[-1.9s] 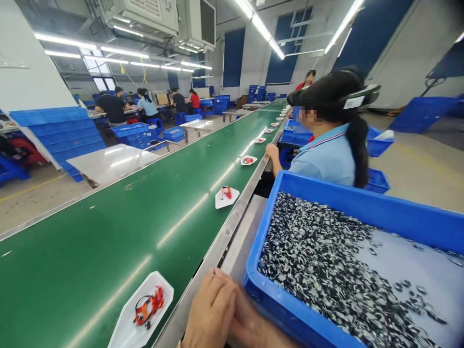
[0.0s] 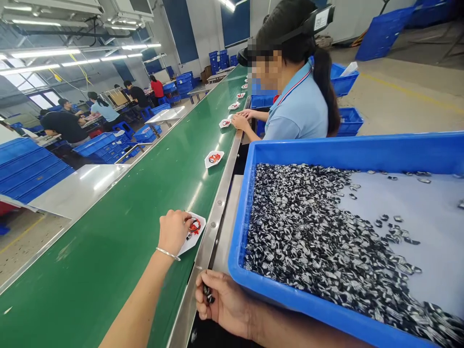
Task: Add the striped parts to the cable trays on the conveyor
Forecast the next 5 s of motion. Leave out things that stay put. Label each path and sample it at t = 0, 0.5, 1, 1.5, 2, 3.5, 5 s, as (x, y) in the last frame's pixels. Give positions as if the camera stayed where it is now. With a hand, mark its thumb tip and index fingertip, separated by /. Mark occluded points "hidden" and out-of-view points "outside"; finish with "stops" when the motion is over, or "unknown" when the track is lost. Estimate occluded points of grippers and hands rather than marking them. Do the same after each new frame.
handful of black-and-white striped parts: (208, 294) (206, 280) (208, 281) (208, 286) (204, 290) (207, 276) (206, 281)
left hand: (190, 218)/(191, 220) (215, 309)/(220, 288) (214, 313)/(222, 290) (223, 320)/(231, 308) (190, 238)/(194, 234) (210, 299)/(216, 282) (214, 304)/(220, 298)
right hand: (204, 273)/(199, 284) (206, 270)/(200, 278) (207, 268)/(205, 276) (205, 270)/(204, 277) (204, 280)/(201, 288) (207, 268)/(203, 270) (205, 273)/(205, 278)

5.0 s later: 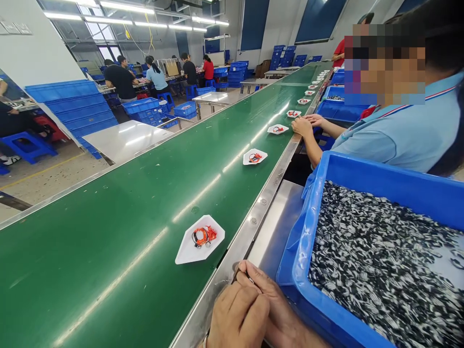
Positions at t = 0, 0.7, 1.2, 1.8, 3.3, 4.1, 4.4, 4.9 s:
handful of black-and-white striped parts: (245, 274) (251, 280) (255, 286) (260, 286) hidden (259, 292) stops
small striped parts: hidden hidden (239, 212) (235, 179) hidden hidden hidden hidden
small striped parts: hidden hidden hidden hidden hidden (214, 225) (214, 231) (192, 252)
left hand: (261, 304)/(270, 301) (258, 305)/(268, 293) (239, 209)/(239, 211) (233, 178)/(231, 182) (255, 295)/(261, 290) (199, 224)/(199, 228) (198, 231)/(197, 235) (176, 242)/(179, 244)
right hand: (246, 265)/(243, 269) (250, 266)/(247, 278) (252, 264)/(246, 278) (261, 262)/(247, 276) (248, 264)/(239, 269) stops

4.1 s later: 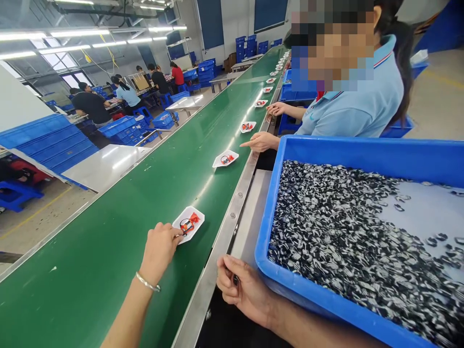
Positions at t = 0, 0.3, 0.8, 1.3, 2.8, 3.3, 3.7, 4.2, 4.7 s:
small striped parts: (181, 233) (183, 238) (161, 261) (161, 261) hidden hidden hidden hidden hidden
left hand: (181, 233)/(184, 236) (181, 240)/(183, 243) (160, 255)/(166, 256) (235, 281)/(237, 268) (185, 210)/(187, 213) (180, 216)/(180, 223) (231, 274)/(233, 262) (230, 275)/(234, 267) (224, 274)/(230, 269)
right hand: (227, 256)/(221, 266) (226, 257)/(220, 266) (226, 257)/(220, 266) (226, 256)/(220, 257) (225, 260)/(217, 268) (225, 258)/(215, 265) (228, 251)/(216, 257) stops

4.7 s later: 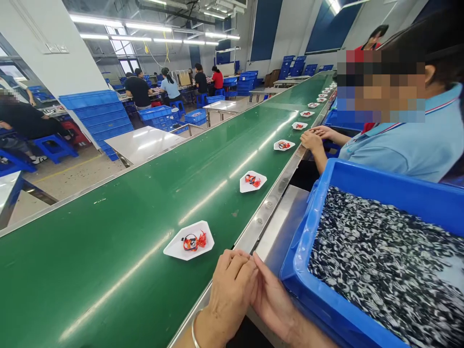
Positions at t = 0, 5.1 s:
left hand: (254, 270)/(259, 268) outside

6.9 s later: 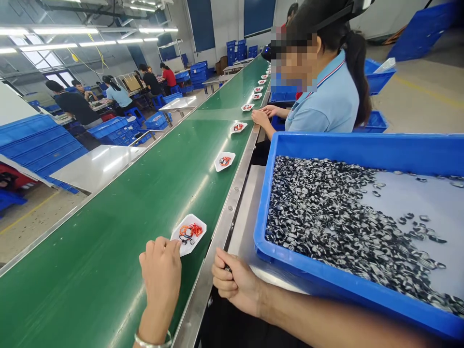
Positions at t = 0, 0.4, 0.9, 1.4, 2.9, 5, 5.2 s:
handful of black-and-white striped parts: (227, 269) hidden hidden hidden (228, 247) hidden (226, 254)
small striped parts: (183, 240) (181, 254) (181, 254) (181, 254) hidden hidden hidden
left hand: (182, 245)/(183, 247) (230, 270)/(232, 255) (229, 275)/(235, 262) (231, 270)/(234, 259) (215, 236)/(216, 236) (236, 267)/(245, 265) (215, 248)/(220, 244)
right hand: (217, 248)/(222, 264) (220, 244)/(218, 250) (218, 245)/(218, 249) unknown

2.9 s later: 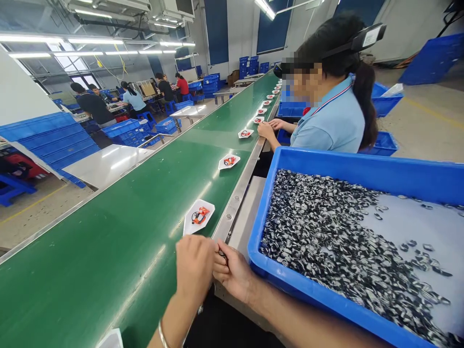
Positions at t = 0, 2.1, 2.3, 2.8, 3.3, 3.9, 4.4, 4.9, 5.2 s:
left hand: (211, 242)/(211, 242) (228, 275)/(237, 274) (209, 254)/(215, 251) (195, 207)/(196, 207) (191, 212)/(190, 220) (222, 269)/(226, 259) (222, 268)/(226, 258) (219, 268)/(225, 262) (214, 261)/(218, 259)
right hand: (218, 239)/(218, 250) (212, 250)/(217, 263) (214, 247)/(218, 261) (217, 245)/(216, 256) (217, 245)/(216, 256) (215, 246)/(213, 248) unknown

